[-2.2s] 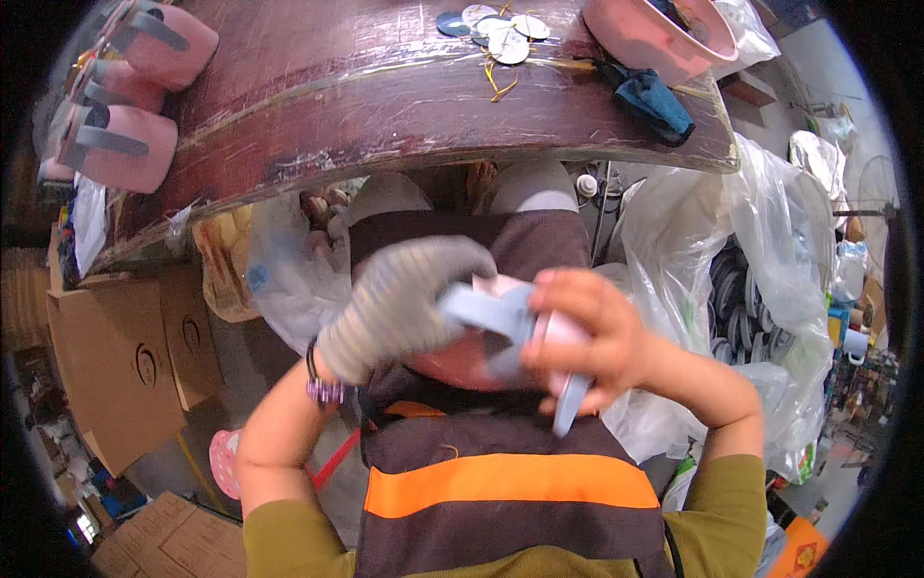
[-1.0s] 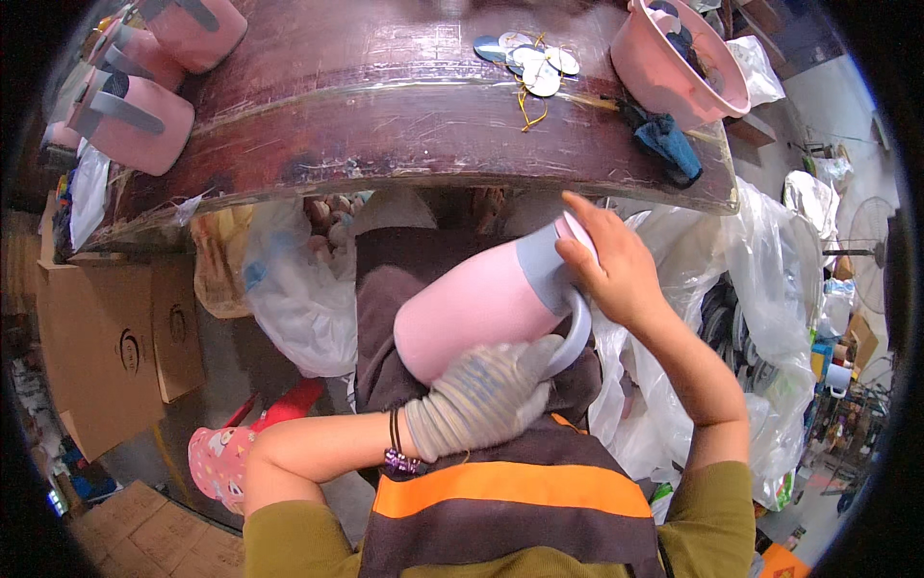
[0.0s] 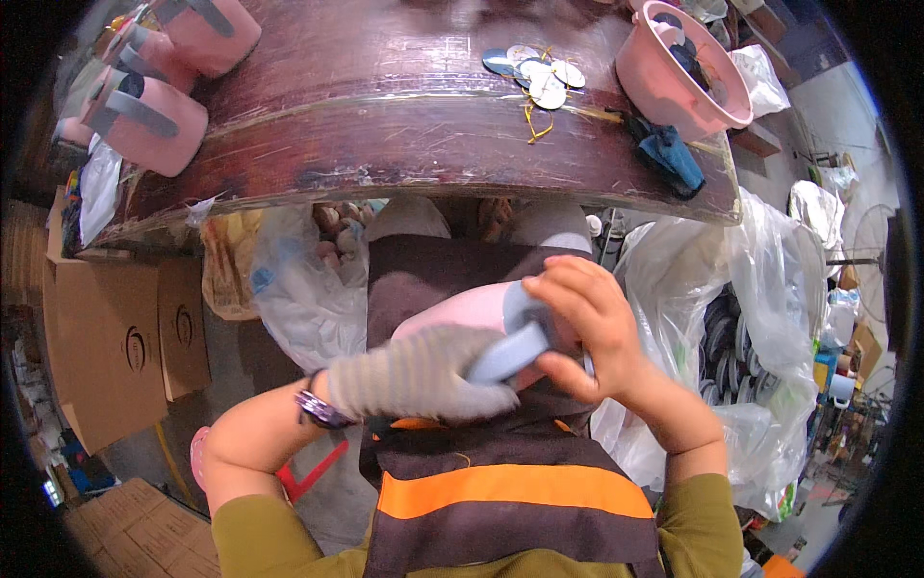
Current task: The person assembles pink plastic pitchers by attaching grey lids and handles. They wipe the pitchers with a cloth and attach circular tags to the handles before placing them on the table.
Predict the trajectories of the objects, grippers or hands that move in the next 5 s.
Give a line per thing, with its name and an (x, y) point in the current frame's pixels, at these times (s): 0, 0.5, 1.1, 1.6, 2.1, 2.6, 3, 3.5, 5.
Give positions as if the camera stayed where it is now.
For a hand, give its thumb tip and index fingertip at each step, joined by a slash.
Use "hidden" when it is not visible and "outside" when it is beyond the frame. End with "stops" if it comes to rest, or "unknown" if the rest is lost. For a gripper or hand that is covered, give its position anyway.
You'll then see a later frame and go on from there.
pink pitcher with grey handle: (474, 327) (493, 288) (478, 288) (487, 299) (490, 301) (489, 284) (485, 294) (303, 132) (206, 61)
pink lid with grey lever: (563, 321) (507, 187) (476, 187) (491, 190) (500, 194) (500, 184) (508, 191) outside hidden
round tag with gold string: (547, 92) (548, 88) (586, 156) (458, 279) (456, 284) (510, 258) (547, 242) (251, 92) hidden
left hand: (510, 400)/(508, 384) (535, 297)/(540, 295) (470, 290)/(476, 282) (447, 285)/(452, 284) (435, 289)/(439, 287) (518, 346)/(520, 304) (530, 334)/(530, 312) (267, 232)/(291, 233) outside
right hand: (541, 367)/(535, 296) (552, 110)/(557, 93) (588, 170)/(583, 157) (558, 324)/(545, 327) (569, 337)/(541, 328) (506, 323)/(486, 250) (565, 231)/(558, 223) (563, 286)/(552, 282) (725, 345)/(734, 346)

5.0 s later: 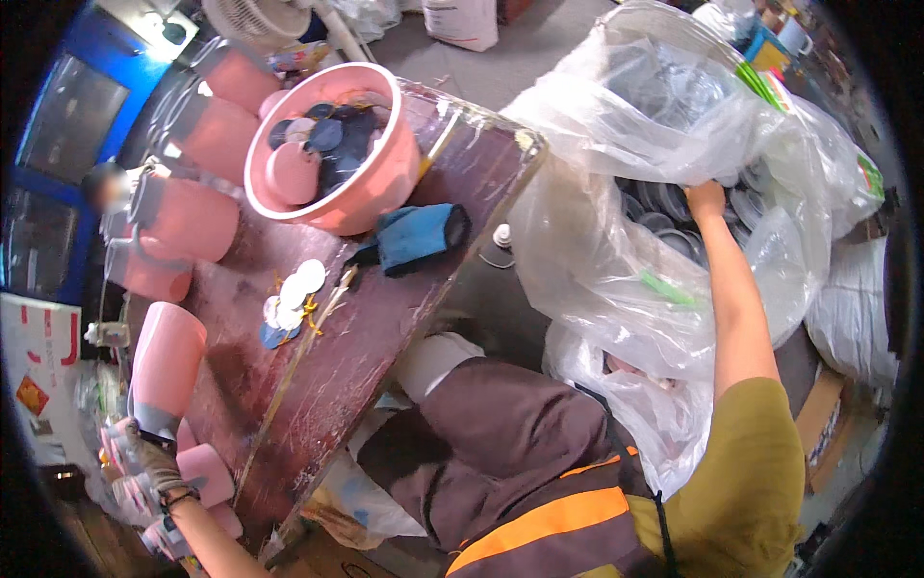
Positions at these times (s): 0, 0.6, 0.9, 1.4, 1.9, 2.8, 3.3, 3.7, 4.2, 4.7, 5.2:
pink pitcher with grey handle: (166, 368) (331, 428) (346, 484) (353, 493) (392, 479) (426, 499) (451, 481) (448, 511) (444, 539) (433, 493) (434, 505)
round grey pitcher base: hidden (446, 330) (389, 431) (451, 434) (480, 446) hidden hidden hidden hidden hidden hidden
pink lid with grey lever: hidden hidden hidden hidden hidden hidden hidden (571, 383) (495, 522) (450, 434) (455, 477)
left hand: (136, 427)/(138, 416) (251, 504)/(260, 474) (306, 513)/(319, 486) (301, 549)/(293, 499) (306, 519)/(318, 486) (363, 516)/(347, 499) (412, 500)/(397, 481) (469, 518)/(448, 493) (437, 495)/(416, 480) (493, 519)/(473, 500) (413, 487)/(398, 478)
right hand: (684, 188)/(691, 176) (508, 388)/(507, 362) (450, 482)/(434, 465) (472, 453)/(443, 421) (481, 455)/(474, 433) (614, 380)/(611, 371) (604, 339)/(615, 326) (584, 409)/(564, 345) (519, 537)/(473, 537) (464, 471)/(425, 403) (505, 508)/(452, 457)

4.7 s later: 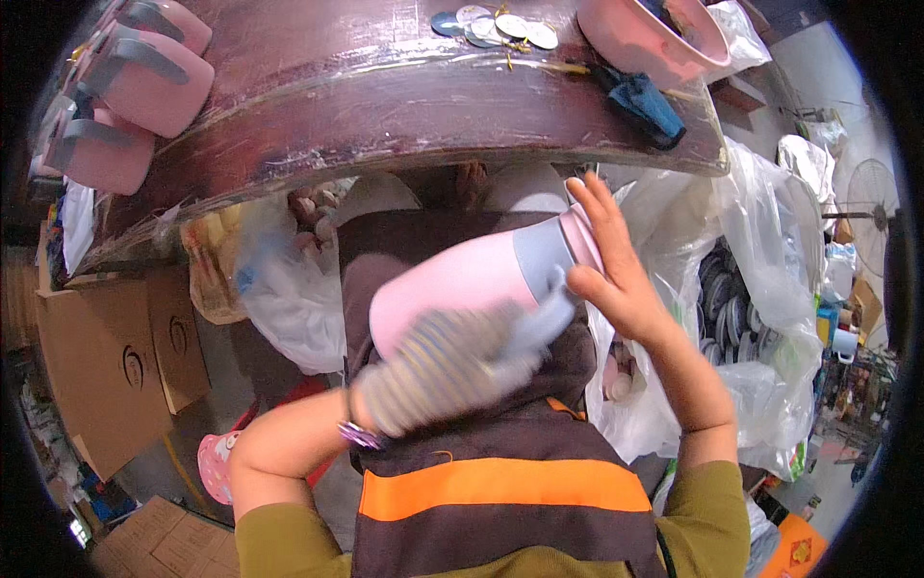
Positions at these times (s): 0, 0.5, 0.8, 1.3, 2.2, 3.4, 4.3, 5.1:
pink pitcher with grey handle: (469, 289) (456, 303) (439, 349) (433, 308) (438, 210) (442, 231) (433, 229) (164, 94)
pink lid with grey lever: (583, 243) (542, 285) (488, 417) (539, 245) (427, 75) (447, 107) (435, 94) (122, 33)
round tag with gold string: (540, 35) (540, 35) (540, 35) (540, 35) (554, 144) (419, 224) (512, 176) (148, 98)
left hand: (522, 366)/(513, 330) (461, 264)/(453, 241) (507, 267)/(513, 256) (513, 338)/(502, 308) (449, 248)/(460, 225) (403, 224)/(405, 217) (396, 223)/(404, 208) (184, 134)/(179, 135)
right hand: (564, 287)/(575, 200) (574, 356)/(574, 263) (539, 467)/(486, 418) (560, 278)/(520, 206) (572, 161)/(573, 133) (516, 262)/(508, 254) (524, 201)/(518, 179) (533, 231)/(523, 228)

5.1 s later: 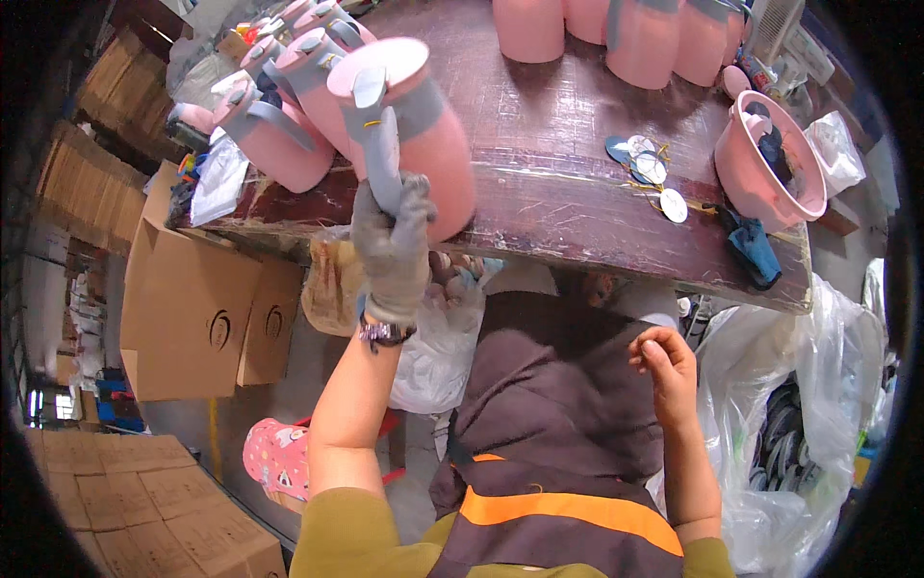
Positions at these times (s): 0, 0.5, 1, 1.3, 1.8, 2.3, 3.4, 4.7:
pink pitcher with grey handle: (411, 147) (375, 92) stops
pink lid with grey lever: (377, 68) (318, 42) stops
pink pitcher with grey handle: (642, 40) (642, 40) (646, 37) (608, 31) (544, 132) (582, 135) (596, 330) (603, 354)
round grey pitcher base: hidden hidden hidden hidden hidden hidden (705, 345) (687, 401)
left hand: (416, 185)/(406, 182) (437, 158)/(415, 149) (619, 12)/outside outside (514, 134)/(507, 120) (530, 90)/(547, 50) (506, 296)/(525, 279) (544, 343)/(538, 291)
right hand: (650, 344)/(643, 339) (638, 349)/(630, 347) (637, 346)/(630, 344) (641, 347)/(635, 343) (641, 353)/(636, 350) (786, 422)/(782, 420) (690, 411)/(706, 402) (679, 408)/(700, 380)

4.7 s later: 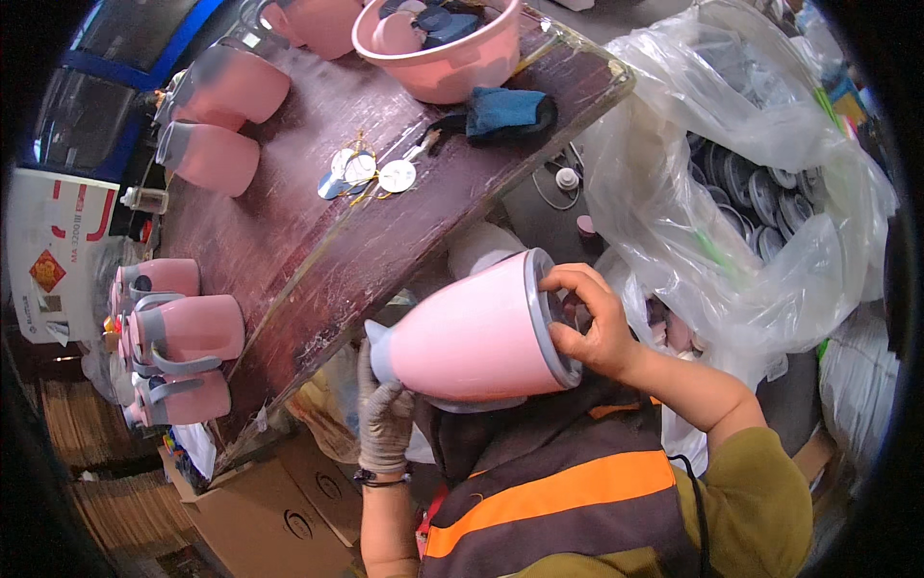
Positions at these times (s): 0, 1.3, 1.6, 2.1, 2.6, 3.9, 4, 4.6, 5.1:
pink pitcher with grey handle: (469, 335) (514, 367) (475, 379) (451, 432) (459, 385) (443, 385) (432, 367) (430, 370) (440, 366)
pink lid with grey lever: hidden (629, 300) (540, 342) (495, 462) (507, 333) (447, 307) (424, 291) (388, 297) (404, 284)
round tag with gold string: (397, 176) (397, 176) (397, 176) (397, 176) (397, 176) (397, 176) (397, 176) (454, 213) (472, 332)
left hand: (397, 385)/(377, 345) (476, 409)/(466, 377) (502, 424)/(487, 386) (472, 338)/(466, 322) (465, 408)/(459, 384) (530, 378)/(521, 351) (501, 369)/(502, 346) (395, 358)/(431, 344) (447, 385)/(434, 346)
right hand: (549, 332)/(549, 286) (635, 297)/(622, 272) (540, 356)/(527, 285) (505, 474)/(455, 449) (535, 388)/(483, 302) (443, 308)/(431, 291) (408, 250)/(406, 235) (461, 214)/(443, 199) (460, 348)/(459, 338)

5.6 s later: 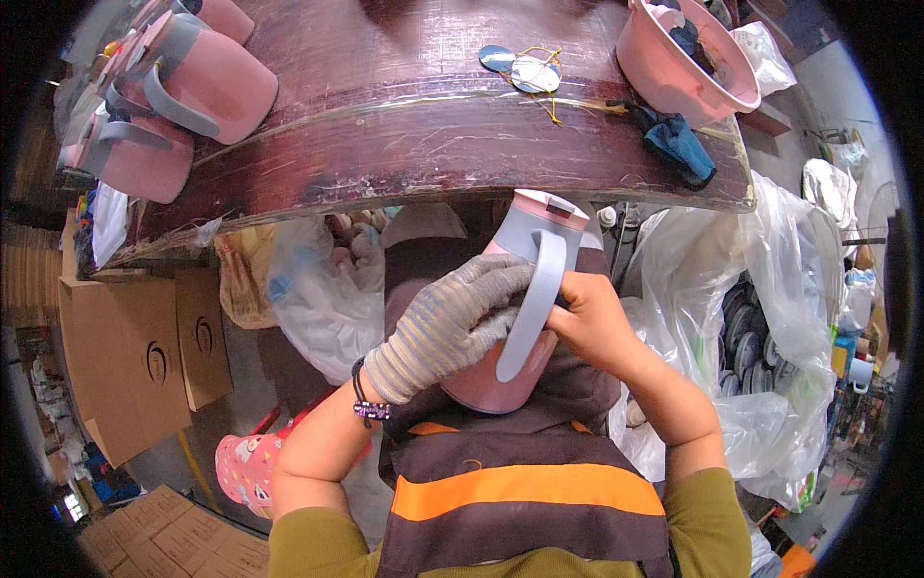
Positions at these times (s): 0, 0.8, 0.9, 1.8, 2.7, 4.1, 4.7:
pink pitcher with grey handle: (517, 303) (515, 305) (517, 307) (513, 314) (516, 310) (178, 132) (176, 114)
pink lid with grey lever: (552, 205) (556, 204) (560, 205) (565, 209) (556, 203) (114, 104) (120, 90)
round tag with gold string: (560, 299) (587, 328) (585, 329) (486, 221) (517, 178) (139, 137) (145, 117)
left hand: (520, 312)/(529, 272) (457, 364)/(467, 366) (455, 380)/(487, 377) (476, 216)/(476, 203) (513, 189)/(515, 191) (190, 138)/(190, 133) (256, 163)/(251, 163)
right hand: (531, 305)/(521, 294) (599, 312)/(577, 328) (602, 317)/(571, 323) (581, 254)/(565, 261) (561, 201)/(569, 184) (640, 242)/(648, 217) (668, 55)/(686, 71)

